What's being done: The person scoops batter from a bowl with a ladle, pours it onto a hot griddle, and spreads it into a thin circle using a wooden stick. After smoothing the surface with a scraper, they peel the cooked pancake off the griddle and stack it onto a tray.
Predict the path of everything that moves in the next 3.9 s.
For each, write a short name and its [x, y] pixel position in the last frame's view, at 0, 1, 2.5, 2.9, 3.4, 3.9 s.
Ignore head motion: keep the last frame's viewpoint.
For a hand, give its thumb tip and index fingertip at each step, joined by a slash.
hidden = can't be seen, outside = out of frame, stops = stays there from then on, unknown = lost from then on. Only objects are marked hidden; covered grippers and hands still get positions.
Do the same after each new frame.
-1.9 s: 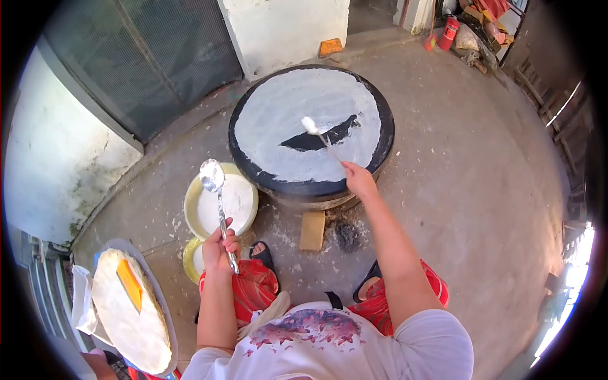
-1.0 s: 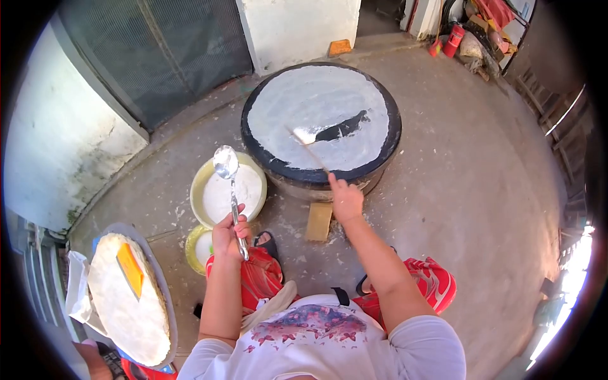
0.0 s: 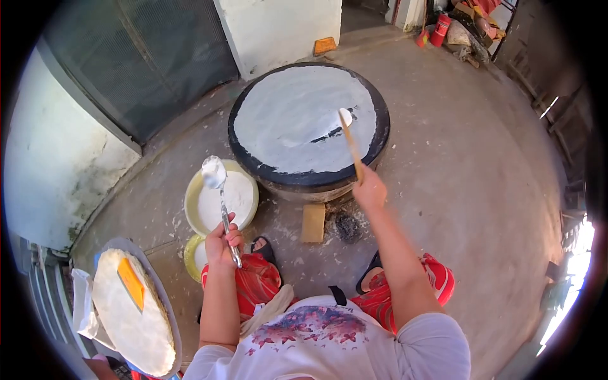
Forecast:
metal ladle: [221, 198] [233, 193] [293, 176] [237, 165] [215, 227] [215, 227]
wooden spreading stick: [351, 147] [379, 147] [318, 175] [331, 182] [348, 191] [367, 173]
left hand: [223, 221]/[231, 215] [231, 218]/[240, 211] [291, 191]/[300, 193] [225, 199]/[244, 188] [214, 231]/[220, 233] [229, 168]/[233, 162]
right hand: [364, 184]/[365, 165] [394, 168]/[392, 162] [340, 205]/[336, 194] [319, 233]/[316, 225] [353, 229]/[361, 198] [375, 199]/[375, 188]

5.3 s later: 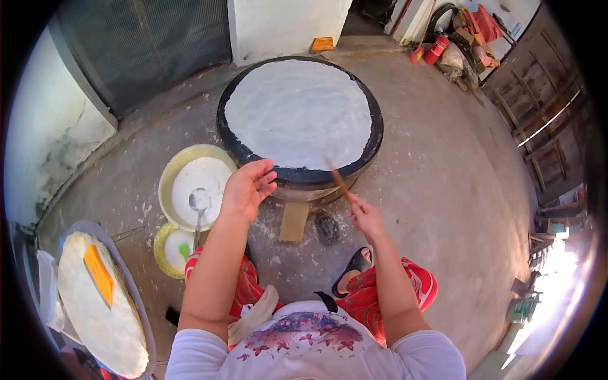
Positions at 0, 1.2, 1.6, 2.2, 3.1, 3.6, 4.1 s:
wooden spreading stick: [340, 182] [284, 130] [278, 138] [293, 168] [285, 184] [346, 186] [334, 195]
left hand: [261, 163]/[268, 162] [266, 165]/[273, 162] [267, 167]/[274, 164] [283, 180]/[289, 176] [286, 182]/[292, 181] [287, 186]/[294, 183] [290, 189]/[297, 186]
right hand: [357, 205]/[356, 193] [310, 164]/[306, 150] [305, 169]/[301, 158] [317, 196]/[310, 187] [319, 218]/[314, 206] [352, 221]/[351, 210] [345, 231]/[346, 218]

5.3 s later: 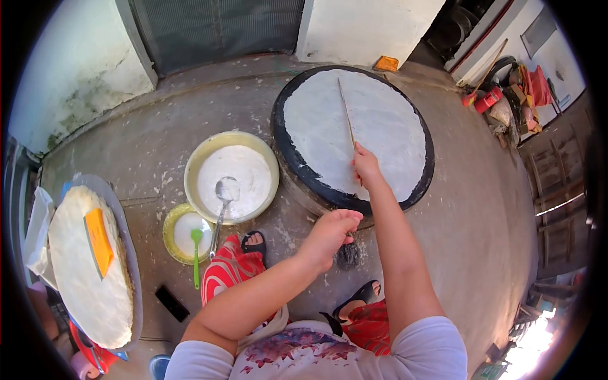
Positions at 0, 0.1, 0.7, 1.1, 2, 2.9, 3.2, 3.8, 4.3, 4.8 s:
wooden spreading stick: [349, 122] [350, 121] [335, 160] [348, 198] [279, 190] [262, 184] stops
orange scraper with metal blade: [98, 241] [98, 241] [98, 241] [98, 241] [98, 241] [98, 241] [100, 244] [82, 230] [280, 264] [439, 198]
left hand: [357, 221]/[361, 217] [357, 220]/[361, 216] [353, 223]/[359, 220] [353, 234]/[360, 230] [349, 229]/[358, 228] [203, 184]/[205, 165] [107, 215]/[93, 216] [89, 242]/[83, 250] [242, 290]/[252, 278] [228, 286]/[222, 262]
right hand: [356, 152]/[356, 146] [359, 151]/[362, 144] [359, 197]/[357, 186] [360, 262]/[361, 247] [293, 238]/[297, 219] [290, 273]/[290, 262] [305, 280]/[304, 271] [303, 275]/[301, 267] [310, 284]/[316, 262] [439, 200]/[453, 196]

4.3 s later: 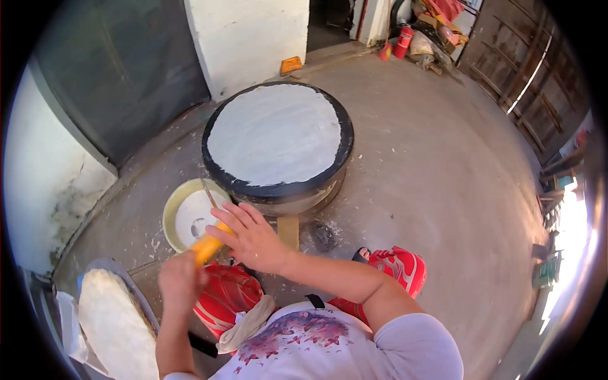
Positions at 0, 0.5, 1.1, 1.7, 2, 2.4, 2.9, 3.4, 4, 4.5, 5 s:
orange scraper with metal blade: [211, 243] [362, 148] [328, 95] [253, 77] [200, 122] [277, 213] [353, 129] [288, 212] [265, 180] [270, 184] [255, 166]
left hand: [195, 271]/[190, 254] [196, 279]/[186, 263] [204, 229]/[197, 221] [204, 216]/[198, 213] [202, 218]/[196, 218] [201, 241]/[193, 236] [199, 269]/[195, 258] [210, 266]/[205, 254] [217, 229]/[209, 212] [245, 165]/[245, 159] [250, 130]/[250, 129]
right hand: [233, 249]/[217, 226] [363, 149]/[376, 139] [338, 94]/[345, 82] [265, 74]/[258, 66] [207, 112]/[194, 111] [262, 219]/[264, 219] [354, 130]/[364, 125] [297, 214]/[305, 199] [286, 185]/[278, 179] [285, 192]/[276, 184] [268, 172]/[262, 165]

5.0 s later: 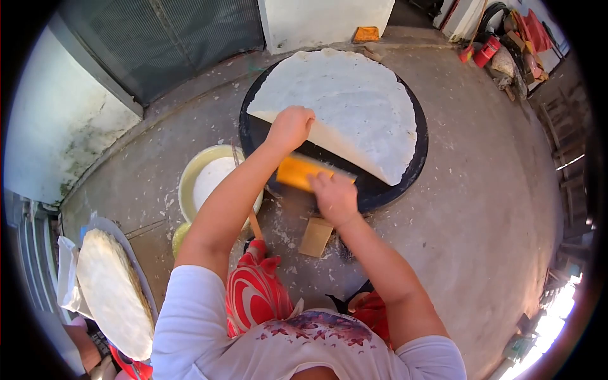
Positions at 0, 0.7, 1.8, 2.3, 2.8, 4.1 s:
orange scraper with metal blade: [306, 174] [307, 213] hidden [442, 216] [346, 225] [153, 300]
large thin pancake: [334, 114] [337, 109] [331, 109] [321, 148] [207, 155] [120, 294]
left hand: [310, 121]/[310, 119] [301, 139]/[306, 131] [289, 138]/[298, 132] [252, 182]/[250, 182] [126, 135]/[128, 127] [140, 357]/[133, 351]
right hand: [321, 189]/[315, 178] [338, 225]/[328, 212] [423, 179]/[424, 164] [453, 232]/[455, 218] [350, 175]/[379, 126] [119, 276]/[103, 265]

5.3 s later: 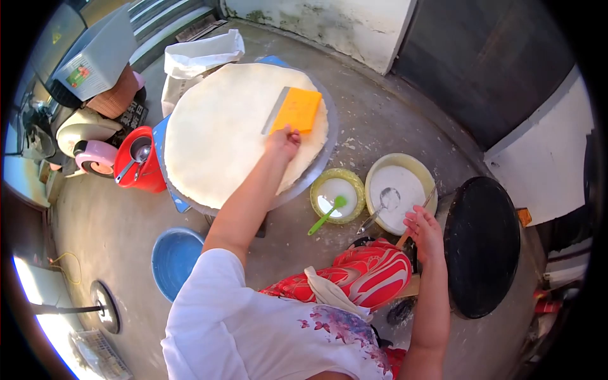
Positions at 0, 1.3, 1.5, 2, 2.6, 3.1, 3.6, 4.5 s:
wooden spreading stick: [410, 228] [497, 250] [460, 239] [426, 222] [377, 208] [376, 205] [373, 207] [442, 245]
green plastic brush: [328, 214] [328, 214] [328, 214] [333, 207] [342, 211] [345, 206] [343, 205] [352, 206]
left hand: [287, 126]/[288, 126] [350, 222]/[351, 216] [343, 221]/[344, 215] [327, 227]/[323, 210] [327, 230]/[322, 234] [325, 223]/[322, 230] [327, 226]/[323, 233] [381, 209]/[385, 218]
right hand: [419, 213]/[414, 208] [479, 271]/[486, 264] [460, 275]/[470, 263] [427, 267]/[430, 253] [391, 228]/[388, 221] [385, 233]/[386, 220] [388, 227]/[384, 226] [440, 301]/[440, 293]

